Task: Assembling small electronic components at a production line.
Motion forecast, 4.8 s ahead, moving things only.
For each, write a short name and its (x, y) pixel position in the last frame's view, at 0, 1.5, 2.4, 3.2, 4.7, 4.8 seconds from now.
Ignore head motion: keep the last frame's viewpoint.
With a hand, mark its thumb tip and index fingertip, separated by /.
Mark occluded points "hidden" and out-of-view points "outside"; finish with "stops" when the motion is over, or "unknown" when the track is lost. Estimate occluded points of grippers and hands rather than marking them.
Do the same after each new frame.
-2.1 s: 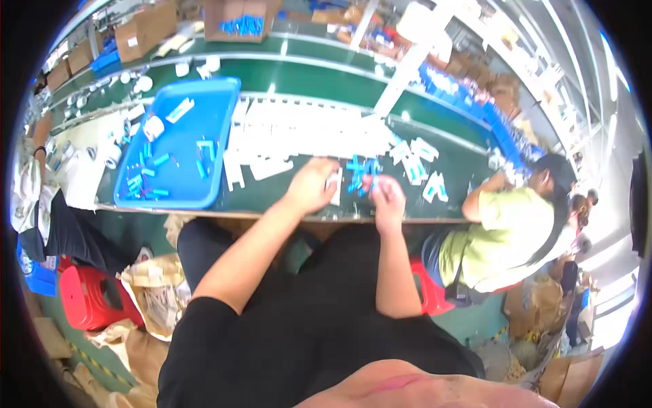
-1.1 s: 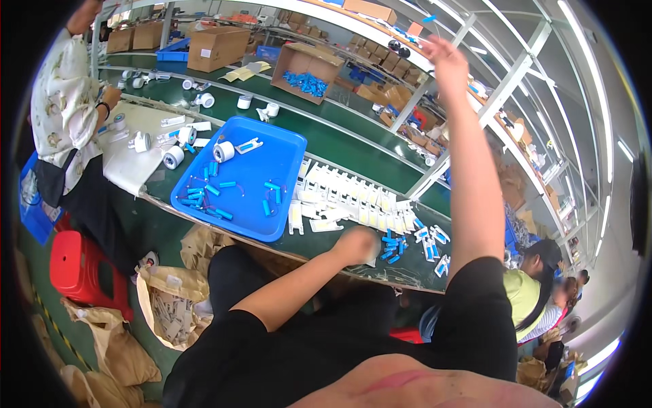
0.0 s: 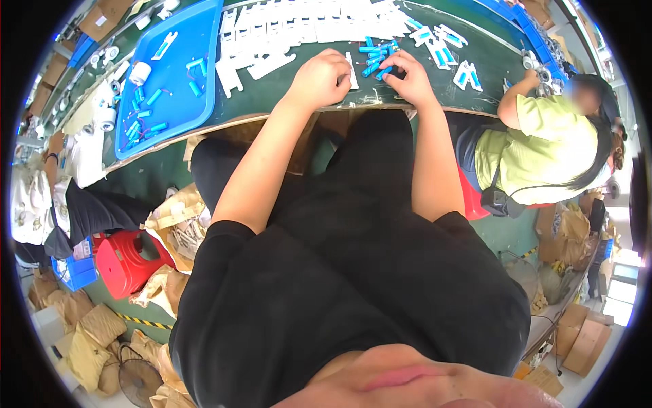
blue wired battery: (384, 72) (400, 76) (385, 82) (383, 82) (376, 66) (365, 69)
white plastic battery holder: (351, 70) (355, 75) (343, 79) (336, 75) (343, 76) (343, 76)
left hand: (344, 77)/(346, 74) (345, 78)/(351, 75) (342, 82)/(338, 79) (330, 71)/(331, 70) (288, 121)/(290, 122) (278, 116)/(278, 114)
right hand: (385, 76)/(386, 69) (399, 66)/(396, 58) (386, 70)/(391, 67) (380, 87)/(376, 70) (384, 72)/(381, 58) (373, 75)/(369, 60)

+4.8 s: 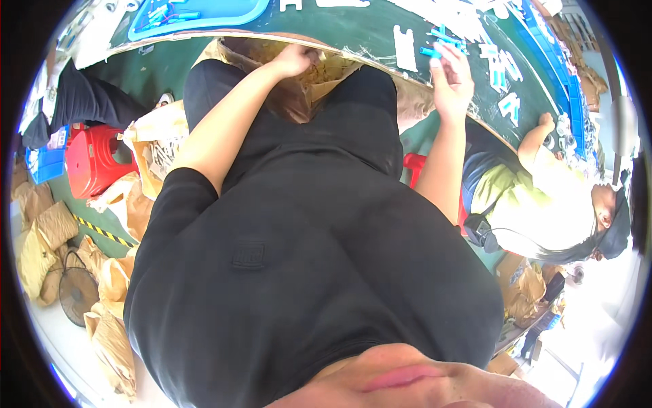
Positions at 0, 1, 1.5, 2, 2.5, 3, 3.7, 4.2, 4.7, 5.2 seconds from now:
blue wired battery: (436, 54) (408, 57) (480, 87) (486, 89) (492, 91) stops
white plastic battery holder: (405, 49) (408, 52) (479, 85) (486, 86) (492, 88) stops
blue wired battery: hidden hidden (431, 55) (431, 55) (428, 54) (462, 59) (443, 55) (410, 47) (411, 46) (415, 46)
white plastic battery holder: (346, 3) (346, 3) (346, 3) (348, 8) (349, 12) (396, 38) (385, 47) (380, 43) stops
left hand: (317, 57)/(317, 55) (355, 77)/(366, 75) (339, 30)/(341, 9) (341, 33)/(346, 16) (343, 15)/(346, 11) (388, 57)/(391, 50) (367, 45)/(371, 44) (365, 44)/(365, 42) (366, 43)/(367, 41) (368, 40)/(374, 36)
right hand: (436, 64)/(440, 49) (405, 73)/(408, 52) (468, 91)/(480, 84) (460, 66)/(466, 58) (429, 59)/(429, 48) (464, 61)/(472, 47) (441, 57)/(444, 49) (413, 56)/(412, 44) (406, 50)/(415, 39) (408, 51)/(417, 40)

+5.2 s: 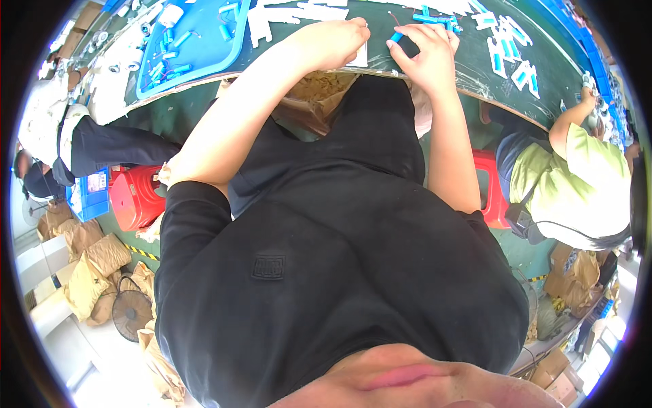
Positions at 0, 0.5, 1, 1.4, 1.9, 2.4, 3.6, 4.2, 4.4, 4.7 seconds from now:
blue wired battery: (395, 38) (389, 41) (394, 32) (368, 40) (366, 46) (371, 42) (492, 64) stops
white plastic battery holder: (359, 50) (357, 46) (358, 41) (358, 41) (360, 41) (366, 35) (489, 60) stops
blue wired battery: hidden hidden hidden (427, 34) (427, 34) (427, 34) (429, 43) (396, 35) (389, 44) (390, 47)
white plastic battery holder: hidden hidden (322, 15) (322, 15) (322, 15) (322, 15) (328, 17) (343, 38) (348, 37) (350, 40)
left hand: (349, 46)/(354, 39) (350, 41)/(354, 37) (333, 128)/(333, 130) (307, 76)/(312, 72) (313, 77)/(314, 68) (312, 84)/(311, 84) (355, 43)/(344, 16) (343, 55)/(342, 47) (341, 53)/(342, 46) (346, 50)/(347, 46)
right hand: (391, 44)/(396, 30) (387, 50)/(389, 33) (396, 44)/(398, 27) (376, 55)/(370, 37) (374, 58)/(364, 40) (375, 59)/(373, 37) (432, 49)/(429, 37) (410, 26)/(408, 22) (384, 27)/(390, 18) (405, 35)/(402, 20)

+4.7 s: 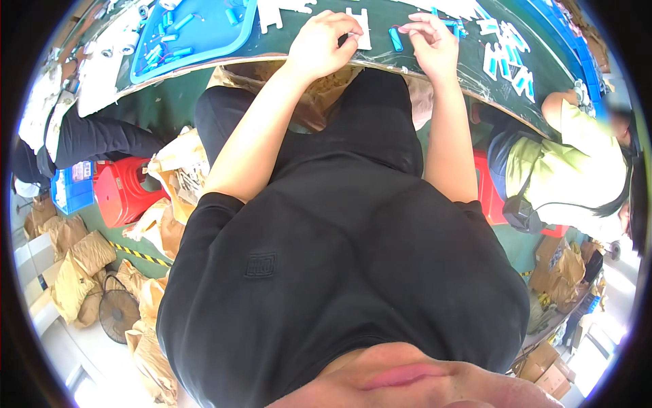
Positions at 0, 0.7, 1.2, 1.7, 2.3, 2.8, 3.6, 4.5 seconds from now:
blue wired battery: (396, 40) (393, 37) (390, 33) (388, 27) (393, 22) (363, 26) (373, 24) (489, 54)
white plastic battery holder: (360, 30) (366, 33) (362, 37) (362, 35) (360, 24) (352, 24) (368, 19) (487, 49)
left hand: (355, 39)/(356, 35) (356, 35)/(352, 36) (354, 34)/(353, 32) (357, 32)/(353, 31) (333, 18)/(346, 18) (317, 78)/(317, 77) (318, 83)/(317, 84) (315, 16)/outside
right hand: (412, 29)/(410, 15) (394, 47)/(387, 27) (386, 40)/(389, 23) (382, 36)/(385, 19) (392, 36)/(388, 19) (368, 41)/(361, 26) (375, 41)/(379, 24) (444, 42)/(439, 29)

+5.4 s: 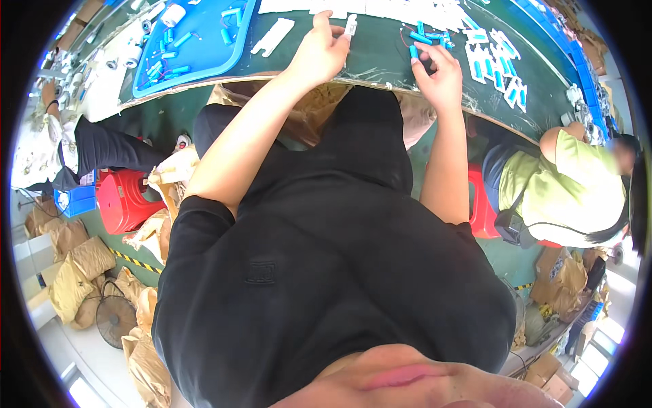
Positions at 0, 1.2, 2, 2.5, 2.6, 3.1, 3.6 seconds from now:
blue wired battery: (414, 52) (413, 58) (413, 58) (415, 60) (411, 55) (360, 43) (417, 31)
white plastic battery holder: (349, 28) (338, 55) (339, 54) (341, 51) stops
left hand: (345, 36)/(333, 15) (332, 53)/(329, 52) (328, 53)/(327, 52) (336, 38)/(329, 33) (332, 27)/(328, 26) (312, 101)/(316, 102) (308, 86)/(301, 82)
right hand: (414, 62)/(417, 49) (411, 67)/(407, 44) (412, 68)/(408, 46) (410, 65)/(409, 47) (407, 63)/(409, 47) (355, 58)/(355, 41) (403, 29)/(421, 26)

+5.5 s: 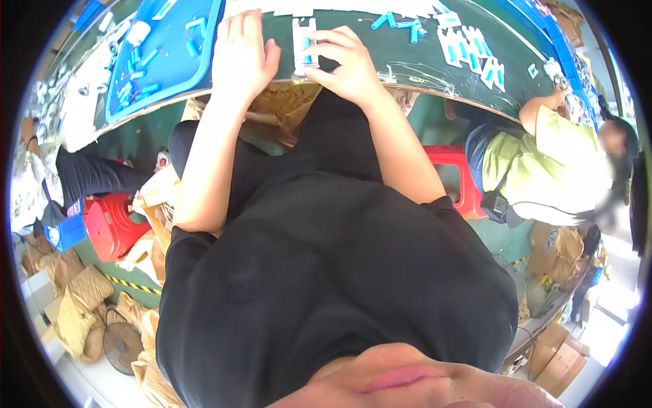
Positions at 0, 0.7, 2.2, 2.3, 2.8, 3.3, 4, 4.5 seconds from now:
blue wired battery: (307, 50) (458, 51) stops
white plastic battery holder: (305, 46) (455, 44) stops
white plastic battery holder: hidden (255, 47) (302, 60) (306, 60) (303, 67) (303, 64) (318, 53) (314, 54)
blue wired battery: (379, 21) (379, 21) (356, 46) (359, 48) (356, 44) (354, 46) (346, 35) (319, 55)
left hand: (273, 42)/(263, 20) (282, 59)/(272, 45) (285, 65)/(286, 63) (286, 64)/(290, 61) (286, 68)/(290, 63) (296, 56)/(293, 50) (277, 23)/(272, 24) (275, 24)/(270, 26)
right hand: (307, 70)/(311, 52) (452, 55)/(456, 47) (362, 31)/(363, 19) (358, 40)/(355, 26) (357, 55)/(346, 22) (355, 57)/(347, 25) (350, 48)/(344, 33) (334, 66)/(317, 51)

